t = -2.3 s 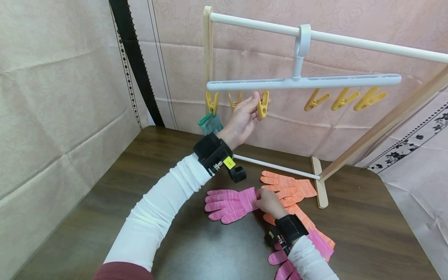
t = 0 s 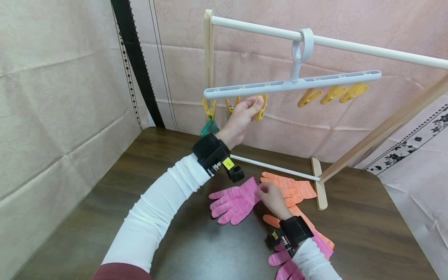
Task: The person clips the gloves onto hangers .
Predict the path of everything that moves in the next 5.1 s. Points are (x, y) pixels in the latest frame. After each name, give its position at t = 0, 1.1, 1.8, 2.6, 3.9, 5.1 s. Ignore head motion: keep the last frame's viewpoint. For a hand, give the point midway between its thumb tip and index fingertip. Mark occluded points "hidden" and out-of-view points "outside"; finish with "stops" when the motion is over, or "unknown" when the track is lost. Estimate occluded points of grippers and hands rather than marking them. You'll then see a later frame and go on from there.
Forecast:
pink knit glove: (237, 201) (255, 182) (258, 175) (259, 168) (257, 155) (256, 152)
right hand: (254, 191) (260, 166) (265, 158) (264, 150) (264, 134) (264, 128)

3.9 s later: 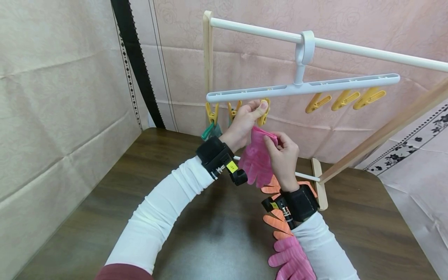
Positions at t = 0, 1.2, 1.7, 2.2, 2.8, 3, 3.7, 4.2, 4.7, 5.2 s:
pink knit glove: (258, 156) (255, 153) (255, 152) (255, 150) (255, 151) (256, 148) (255, 143) (254, 142) (253, 141) (252, 139)
left hand: (266, 104) (266, 104) (266, 104) (266, 104) (264, 112) (262, 118) (256, 125) (252, 128) (245, 131) (238, 134)
right hand: (265, 135) (264, 129) (265, 126) (265, 123) (265, 124) (266, 127) (264, 134) (263, 139) (262, 147) (263, 153)

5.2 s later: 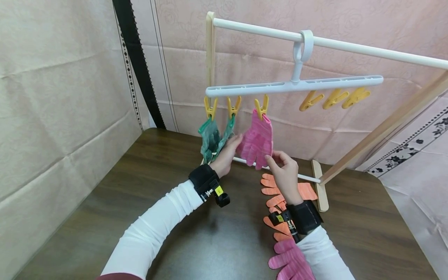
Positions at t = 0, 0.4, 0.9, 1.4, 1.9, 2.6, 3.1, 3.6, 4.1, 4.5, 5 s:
pink knit glove: (257, 141) (254, 129) stops
left hand: (240, 135) (240, 137) (243, 136) (253, 138) (261, 139) (266, 139) (272, 138) (276, 137) (281, 134) (287, 132) (288, 129)
right hand: (265, 155) (268, 161) (274, 169) (275, 176) (277, 182) (287, 193) (292, 203) (297, 212) (304, 220) (305, 227) (304, 230)

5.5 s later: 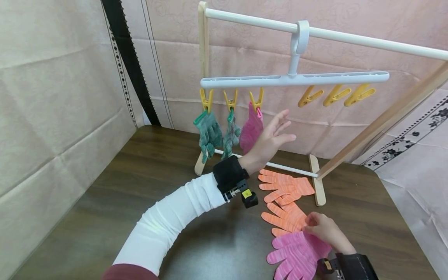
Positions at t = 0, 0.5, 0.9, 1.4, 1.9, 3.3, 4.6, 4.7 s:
pink knit glove: (300, 254) (299, 254) (299, 253) (296, 247) stops
left hand: (290, 123) (291, 123) (293, 121) (297, 119) (302, 112) (304, 101) (318, 108) (318, 108)

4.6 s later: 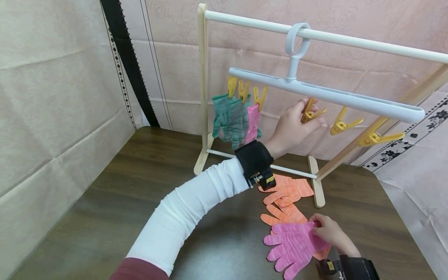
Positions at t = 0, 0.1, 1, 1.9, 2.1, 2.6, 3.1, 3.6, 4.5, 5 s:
pink knit glove: (295, 246) (295, 246) (296, 246) (296, 246) (296, 246) (295, 246) (296, 246) (295, 244) (295, 239) (295, 233)
pale blue hanger with yellow clips: (291, 86) (292, 86) (288, 86) (282, 85) stops
left hand: (318, 110) (317, 110) (314, 118) (301, 117) (299, 120) (296, 119) (293, 120) stops
right hand: (310, 229) (310, 229) (310, 228) (310, 228) (310, 228) (310, 229) (312, 229) (311, 224) (309, 208) (309, 205)

